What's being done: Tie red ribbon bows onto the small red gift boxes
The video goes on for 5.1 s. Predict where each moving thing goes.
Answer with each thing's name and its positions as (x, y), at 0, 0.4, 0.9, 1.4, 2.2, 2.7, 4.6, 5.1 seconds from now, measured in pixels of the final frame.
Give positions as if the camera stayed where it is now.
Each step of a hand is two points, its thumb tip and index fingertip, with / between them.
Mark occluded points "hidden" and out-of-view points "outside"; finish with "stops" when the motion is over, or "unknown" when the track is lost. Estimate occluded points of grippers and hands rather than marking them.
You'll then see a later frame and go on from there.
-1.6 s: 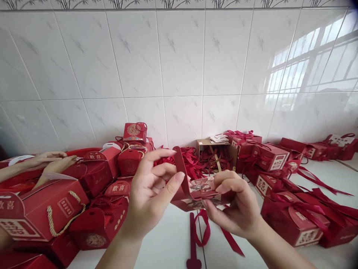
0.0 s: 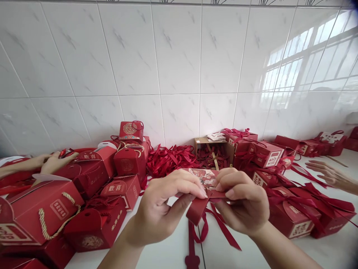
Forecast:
red gift bag with couple illustration and strap: (202, 187) (197, 180) (196, 189) (200, 193) (189, 214) (197, 224) (265, 135) (265, 135)
left hand: (195, 198)/(208, 201) (193, 195)/(210, 201) (193, 196)/(199, 170) (194, 183)/(189, 162) (197, 185)/(200, 186) (201, 189)/(203, 188) unknown
right hand: (219, 196)/(226, 197) (216, 190)/(204, 186) (214, 193)/(206, 196) (207, 179)/(209, 183) (193, 195)/(197, 194) (200, 193)/(201, 197) (238, 143)/(242, 132) (238, 145)/(243, 132)

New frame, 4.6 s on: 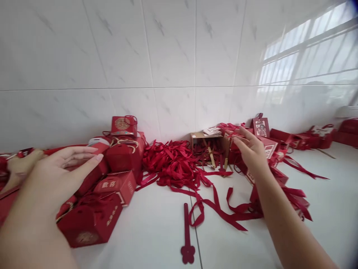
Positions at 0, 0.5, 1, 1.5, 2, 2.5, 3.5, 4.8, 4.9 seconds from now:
dark red strap with flower-shaped end: (187, 236) (187, 236) (187, 236) (187, 236) (188, 256) hidden hidden hidden hidden
small light red gift box with rounded flaps: (117, 188) (119, 191) (142, 191) (180, 189) (180, 189) (180, 189) (189, 183) stops
small dark red gift box with cord handle: (91, 223) (91, 223) (115, 221) (136, 213) (153, 207) (153, 205) (164, 191) (168, 188) (167, 188)
red satin ribbon: (210, 208) (210, 208) (210, 208) (210, 208) (210, 208) (210, 208) (210, 208) (213, 194) (212, 183)
right hand: (232, 136)/(236, 126) (232, 139)/(237, 125) (227, 141)/(232, 127) (198, 217)/(192, 212) (193, 261)/(188, 251) unknown

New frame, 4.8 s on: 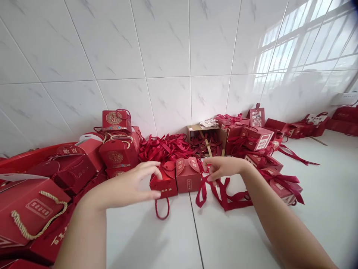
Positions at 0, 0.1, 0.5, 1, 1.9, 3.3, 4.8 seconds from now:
small light red gift box with rounded flaps: (189, 176) (189, 176) (189, 176) (189, 176) (189, 176) (185, 190) (188, 190)
small dark red gift box with cord handle: (165, 182) (164, 182) (164, 181) (162, 187) (160, 196) (156, 209) (156, 209)
red satin ribbon: (210, 187) (209, 176) (263, 123) (223, 166) (220, 173) hidden (212, 184)
left hand: (157, 192)/(157, 182) (160, 178)/(156, 178) (164, 174)/(162, 173) (161, 181)/(163, 162) (171, 178)/(170, 161) (179, 194)/(182, 165) (180, 193)/(187, 169)
right hand: (209, 181)/(208, 175) (210, 166)/(208, 162) (275, 115)/(265, 122) (227, 135)/(229, 128) (202, 148)/(202, 157) unknown

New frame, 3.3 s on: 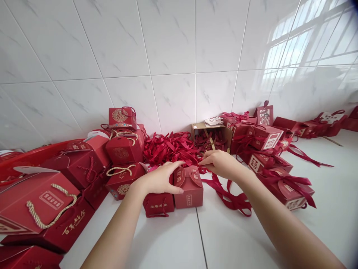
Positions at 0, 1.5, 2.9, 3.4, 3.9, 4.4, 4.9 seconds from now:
left hand: (183, 192)/(185, 163) (183, 191)/(191, 168) (192, 176)/(195, 172) stops

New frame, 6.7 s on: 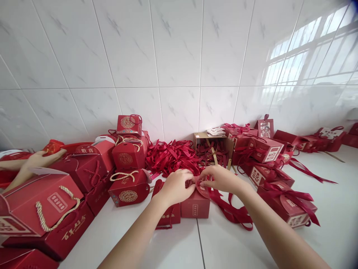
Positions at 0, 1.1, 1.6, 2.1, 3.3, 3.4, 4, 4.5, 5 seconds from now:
small light red gift box with rounded flaps: (195, 200) (197, 205) (199, 203) (200, 203) (202, 205) (203, 204) (206, 199) (193, 193) (194, 195)
small dark red gift box with cord handle: (169, 213) (169, 213) (169, 213) (169, 213) (169, 213) (169, 213) (171, 203) (152, 201) (151, 202)
red satin ribbon: (222, 202) (222, 202) (223, 175) (247, 202) (222, 200) (222, 199) (228, 204) (228, 204) (212, 185)
left hand: (193, 184)/(196, 186) (198, 184)/(202, 186) (191, 179)/(190, 177) (192, 179)/(191, 182) (192, 177)/(191, 182) (183, 166)/(183, 171) (184, 195)/(178, 176) (163, 175)/(166, 167) (187, 184)/(179, 181)
right hand: (202, 183)/(199, 182) (213, 195)/(209, 193) (229, 165)/(226, 162) (309, 176)/(310, 175) (197, 178)/(196, 174) (201, 174)/(200, 171) (208, 199)/(206, 174) (193, 187)/(195, 164) (198, 178)/(211, 181)

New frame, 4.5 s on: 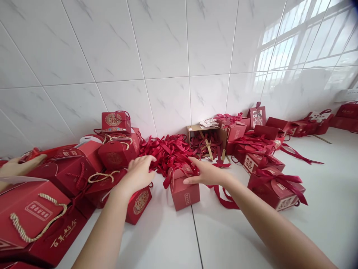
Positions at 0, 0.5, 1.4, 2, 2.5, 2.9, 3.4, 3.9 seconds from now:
small light red gift box with rounded flaps: (185, 188) (186, 189) (185, 189) (185, 189) (185, 189) (185, 189) (187, 196) (187, 212)
small dark red gift box with cord handle: (137, 203) (130, 206) stops
red satin ribbon: (218, 194) (204, 178) (192, 173) (189, 170) (195, 161) (194, 159) (199, 164) (199, 174)
left hand: (154, 173)/(157, 164) (179, 179)/(171, 177) (172, 178)/(162, 184) (154, 158)/(144, 169) (140, 144)/(143, 147) (126, 135)/(145, 138) (153, 146)/(149, 140) (155, 146)/(151, 145)
right hand: (185, 182)/(188, 158) (189, 172)/(203, 174) (192, 170)/(206, 171) (206, 158)/(221, 162) (215, 135)/(222, 144) (213, 134)/(208, 131) (213, 138)/(211, 129) (217, 139)/(219, 141)

